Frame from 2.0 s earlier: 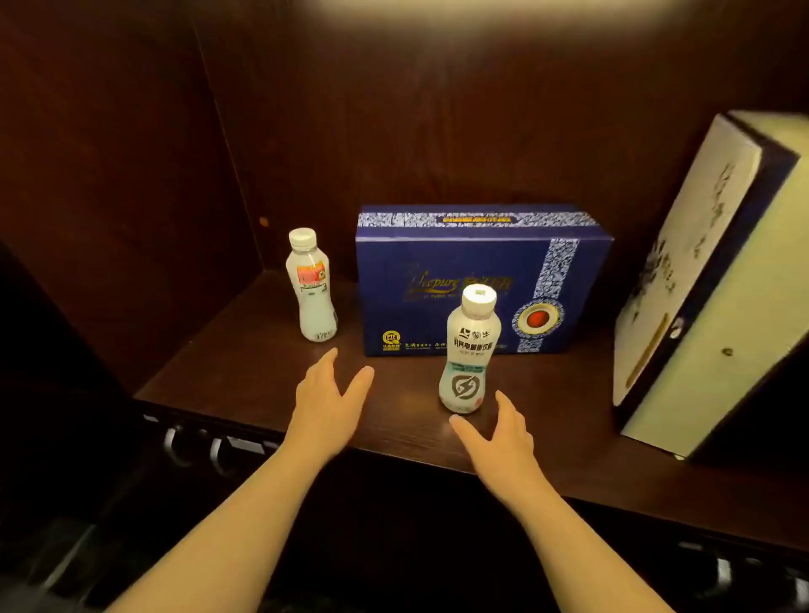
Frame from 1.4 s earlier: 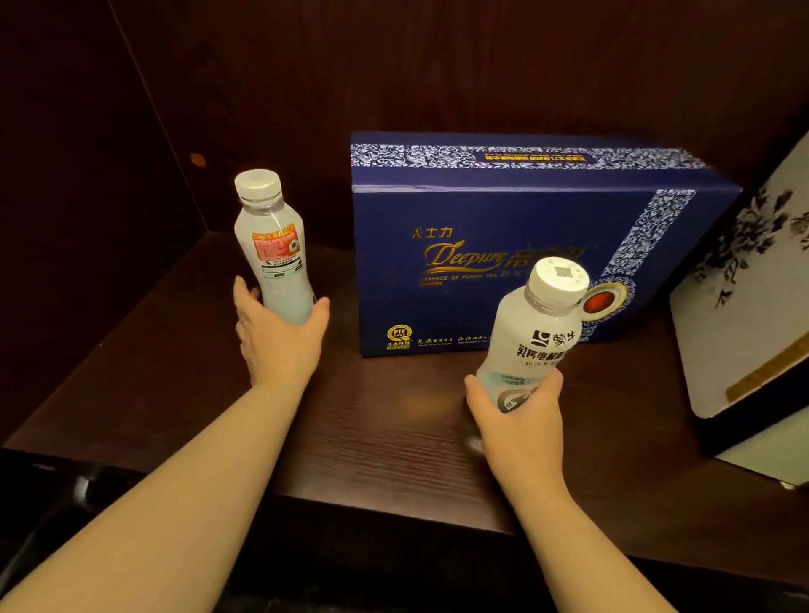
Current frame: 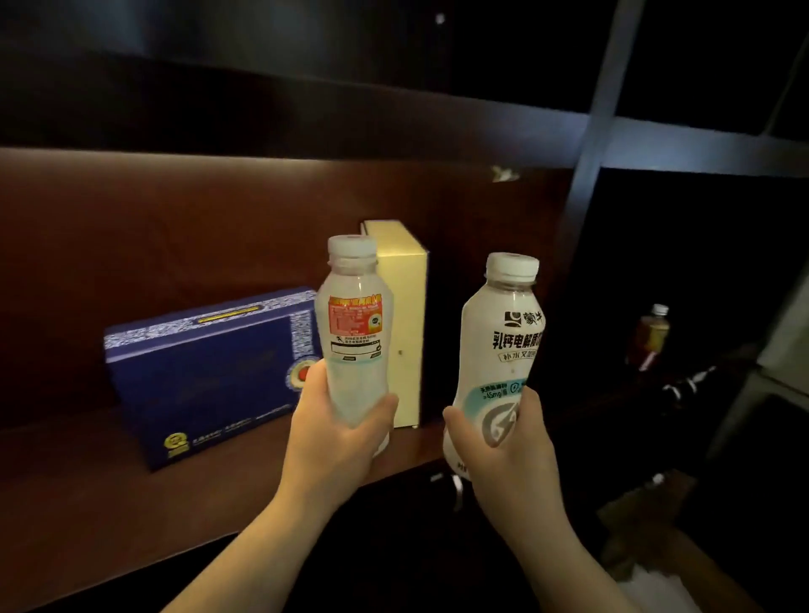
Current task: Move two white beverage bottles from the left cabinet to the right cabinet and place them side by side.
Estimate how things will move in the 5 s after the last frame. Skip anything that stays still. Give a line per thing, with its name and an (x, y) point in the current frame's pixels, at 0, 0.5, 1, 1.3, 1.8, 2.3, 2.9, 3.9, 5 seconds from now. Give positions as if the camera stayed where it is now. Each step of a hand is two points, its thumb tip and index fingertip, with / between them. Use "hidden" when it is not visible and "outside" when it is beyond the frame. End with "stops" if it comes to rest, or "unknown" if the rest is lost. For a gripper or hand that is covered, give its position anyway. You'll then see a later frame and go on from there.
white beverage bottle: (355, 344) outside outside (696, 285) (613, 294) (598, 339) stops
white beverage bottle: (497, 364) outside outside (806, 325) (669, 312) (624, 340) stops
left hand: (398, 395)/(360, 359) outside/(779, 400) outside/(793, 339) (709, 325)/(678, 300) (625, 320)/(597, 308) (607, 357)/(581, 349) (608, 366)/(581, 347) (612, 367)/(581, 349) (613, 374)/(584, 353)
right hand: (446, 414)/(483, 389) outside outside (753, 358)/(790, 346) (643, 334)/(661, 325) (612, 360)/(613, 349) (610, 362)/(614, 348) (609, 363)/(614, 350) (613, 371)/(618, 345)

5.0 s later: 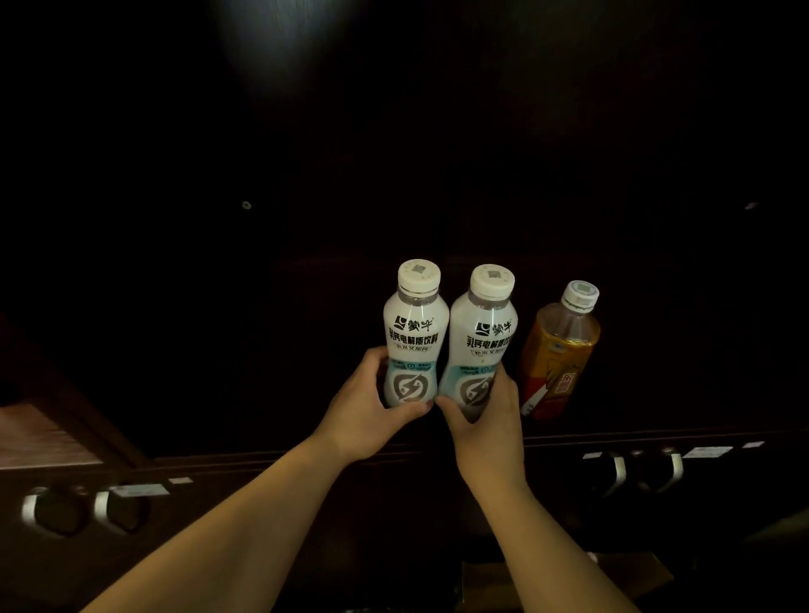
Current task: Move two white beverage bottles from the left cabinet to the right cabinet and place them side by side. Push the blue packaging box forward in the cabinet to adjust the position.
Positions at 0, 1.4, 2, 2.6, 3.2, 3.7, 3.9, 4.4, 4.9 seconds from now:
white beverage bottle: (413, 340) (424, 341) (429, 341) (428, 341) (431, 341) (432, 345) (432, 345) (432, 345) hidden
left hand: (428, 408)/(398, 348) (442, 409)/(408, 352) (449, 410)/(419, 354) (446, 412)/(411, 353) (444, 415)/(415, 351) (416, 413)/(386, 364) (365, 412)/(352, 382) outside outside
right hand: (438, 400)/(478, 351) (517, 410)/(566, 350) (506, 409)/(554, 362) (502, 408)/(559, 360) (503, 407)/(557, 360) (508, 436)/(572, 394) (457, 450)/(496, 422) outside outside

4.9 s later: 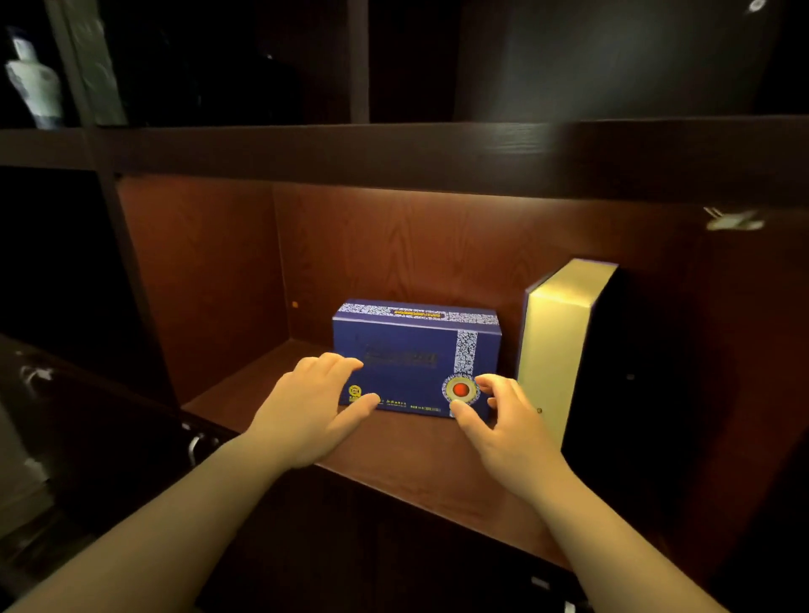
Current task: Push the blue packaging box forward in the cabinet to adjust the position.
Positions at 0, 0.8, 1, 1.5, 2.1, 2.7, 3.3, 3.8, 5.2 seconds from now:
blue packaging box: (415, 360) (415, 360) (409, 351) (399, 354) (398, 356) (354, 374) (322, 387) stops
left hand: (374, 395)/(360, 360) (347, 308)/(323, 303) (353, 311)/(348, 312) (347, 309)/(348, 308) (342, 310)/(345, 309) (297, 321)/(298, 319) (251, 322)/(268, 329) (247, 330)/(266, 336) (246, 328)/(261, 335)
right hand: (453, 399)/(470, 378) (479, 317)/(513, 330) (483, 319)/(490, 334) (480, 335)/(476, 337) (482, 341)/(477, 340) (448, 360)/(436, 350) (415, 369)/(412, 365) (415, 373)/(411, 371) (406, 371)/(411, 374)

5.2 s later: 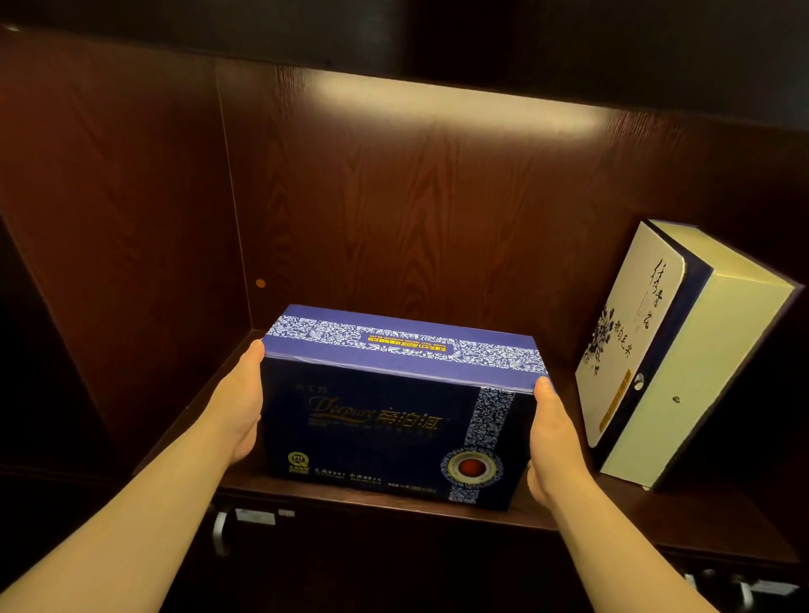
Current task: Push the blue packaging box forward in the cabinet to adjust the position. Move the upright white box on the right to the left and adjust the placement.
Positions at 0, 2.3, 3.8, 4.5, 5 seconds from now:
blue packaging box: (393, 409) (407, 397) stops
white floral gift box: (667, 350) (643, 336) (643, 390) (649, 392) (646, 397)
left hand: (260, 342)/(286, 348) (645, 219)/(642, 246) (613, 293)/(597, 267) (642, 332)/(588, 266) (633, 339)/(582, 269)
right hand: (536, 378)/(518, 376) (635, 346)/(725, 344) (776, 359)/(778, 323) (764, 391)/(753, 372) (762, 390)/(754, 375)

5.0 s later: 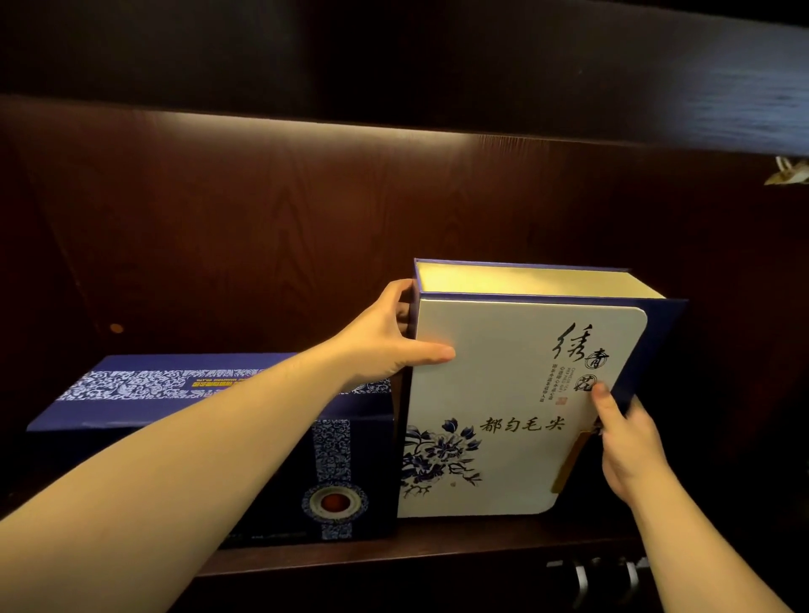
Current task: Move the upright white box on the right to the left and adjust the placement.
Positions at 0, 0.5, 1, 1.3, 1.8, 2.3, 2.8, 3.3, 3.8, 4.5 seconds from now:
left hand: (454, 354)/(422, 282) (440, 357)/(412, 283) (433, 361)/(410, 283) (435, 361)/(411, 287) (343, 449)/(366, 337) (337, 440)/(365, 341) (343, 440)/(370, 345) (436, 390)/(411, 316) (373, 450)/(380, 333) (327, 442)/(339, 346)
right hand: (595, 383)/(595, 366) (585, 386)/(587, 373) (587, 393)/(589, 380) (587, 388)/(587, 376) (584, 402)/(585, 379) (575, 404)/(572, 385) (581, 406)/(581, 391) (577, 423)/(582, 405) (570, 427)/(588, 409) (551, 433)/(582, 419)

